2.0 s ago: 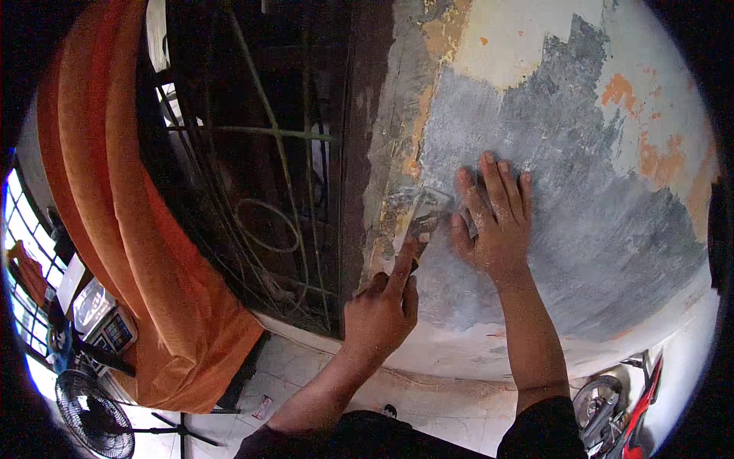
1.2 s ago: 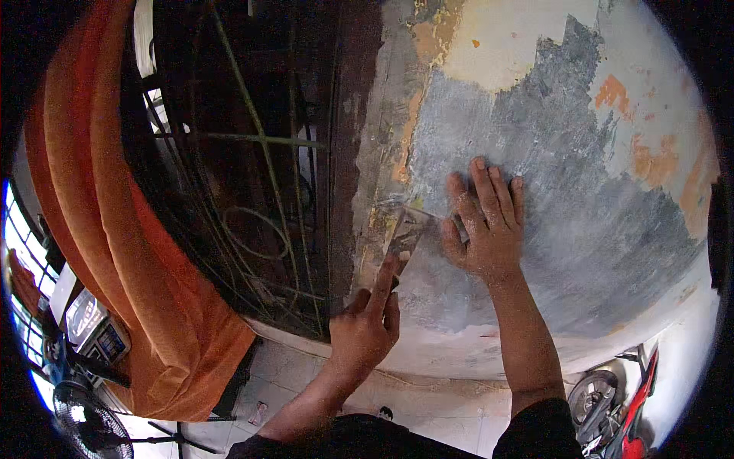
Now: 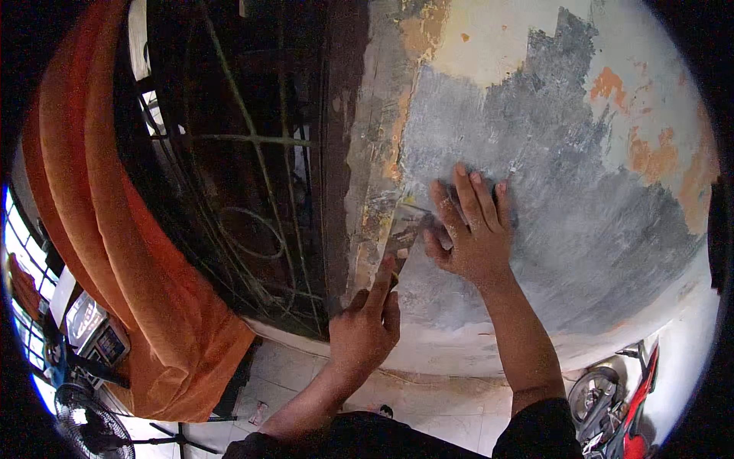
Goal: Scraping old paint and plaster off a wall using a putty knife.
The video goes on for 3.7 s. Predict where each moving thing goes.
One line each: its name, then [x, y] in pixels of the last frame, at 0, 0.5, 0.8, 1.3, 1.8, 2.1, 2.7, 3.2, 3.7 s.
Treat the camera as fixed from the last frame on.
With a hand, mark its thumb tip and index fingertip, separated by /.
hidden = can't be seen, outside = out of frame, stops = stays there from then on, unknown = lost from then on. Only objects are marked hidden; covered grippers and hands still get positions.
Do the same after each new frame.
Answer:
putty knife with black and yellow handle: [397, 249] [387, 269] [389, 267] [402, 247] [379, 268] [386, 258] [422, 196] [472, 165] [480, 178]
left hand: [392, 300]/[385, 254] [381, 313]/[379, 274] [383, 310]/[380, 270] [391, 299]/[388, 256] [370, 314]/[367, 275] [378, 304]/[377, 263] [414, 249]/[414, 194] [462, 221]/[446, 155] [410, 111]/[438, 63]
right hand: [432, 226]/[431, 185] [431, 225]/[430, 182] [431, 228]/[430, 185] [434, 225]/[432, 184] [426, 229]/[425, 189] [426, 231]/[434, 185] [439, 236]/[448, 188] [442, 262]/[480, 195] [455, 259]/[487, 190]

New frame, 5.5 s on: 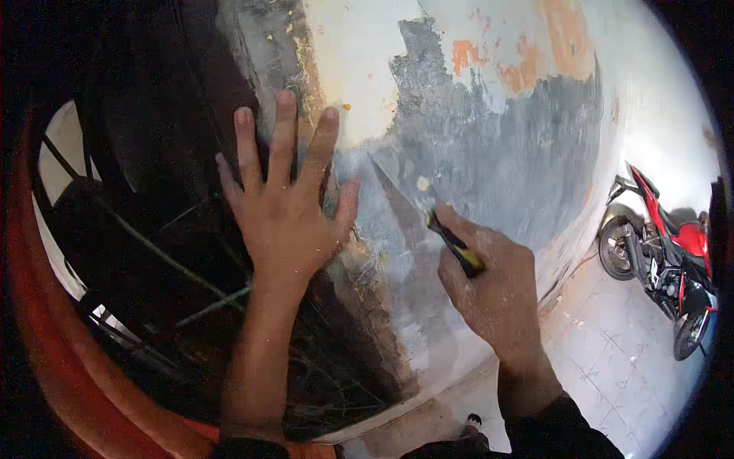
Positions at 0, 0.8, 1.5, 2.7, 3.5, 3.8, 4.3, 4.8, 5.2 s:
putty knife with black and yellow handle: [425, 210] [413, 226] [412, 210] [422, 214] [413, 165] [422, 196] [418, 168] [433, 191] [424, 192]
left hand: [339, 174]/[338, 112] [324, 192]/[308, 113] [325, 194]/[312, 111] [329, 201]/[317, 110] [337, 198]/[322, 106] [334, 202]/[319, 113] [334, 191]/[331, 108] [326, 196]/[306, 109] [335, 192]/[310, 110]
right hand: [458, 266]/[451, 220] [436, 277]/[427, 229] [434, 256]/[429, 211] [448, 246]/[440, 204] [445, 210]/[436, 170] [451, 234]/[442, 195] [454, 209]/[441, 174] [458, 233]/[451, 189] [449, 226]/[441, 188]

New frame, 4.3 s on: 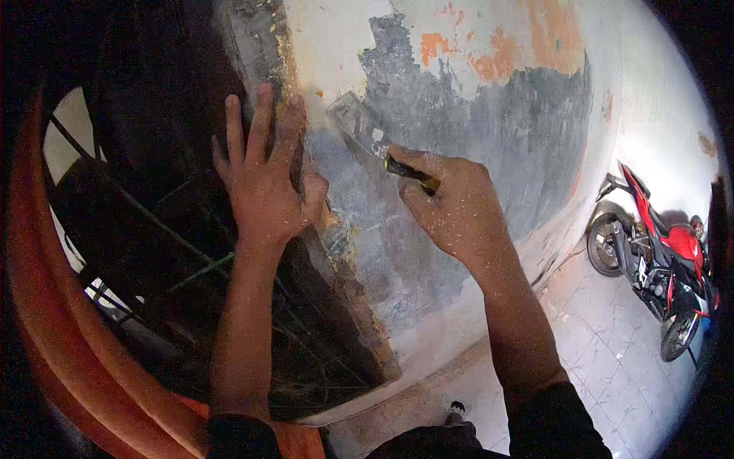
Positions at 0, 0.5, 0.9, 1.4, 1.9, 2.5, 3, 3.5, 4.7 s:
putty knife with black and yellow handle: [381, 151] [391, 171] [385, 173] [403, 174] [401, 164] [402, 162] [395, 153] [395, 161] [406, 175]
left hand: [306, 172]/[302, 99] [299, 177]/[281, 101] [307, 173]/[284, 101] [307, 176]/[282, 103] [309, 175]/[283, 103] [310, 176]/[284, 104] [308, 175]/[281, 106] [312, 179]/[282, 109] [328, 176]/[305, 108]
right hand: [413, 189]/[402, 158] [413, 209]/[408, 170] [407, 204]/[401, 169] [427, 212]/[420, 173] [424, 200]/[417, 166] [423, 201]/[418, 166] [421, 199]/[415, 166] [418, 198]/[412, 163] [422, 213]/[416, 175]

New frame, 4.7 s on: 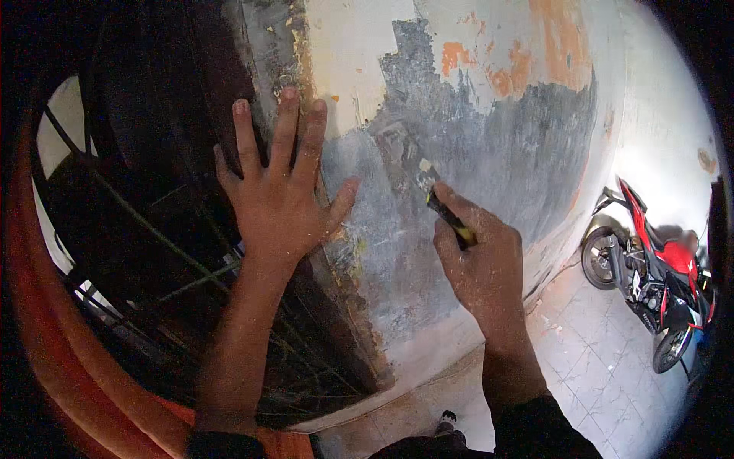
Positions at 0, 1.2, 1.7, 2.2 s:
putty knife with black and yellow handle: [428, 186] [388, 182] [379, 195] [377, 175]
left hand: [342, 181]/[324, 105] [356, 195]/[310, 102] [354, 197]/[305, 102] [359, 190]/[302, 99]
right hand: [442, 227]/[438, 187] [411, 220]/[404, 182] [402, 235]/[396, 195] [401, 217]/[394, 175]

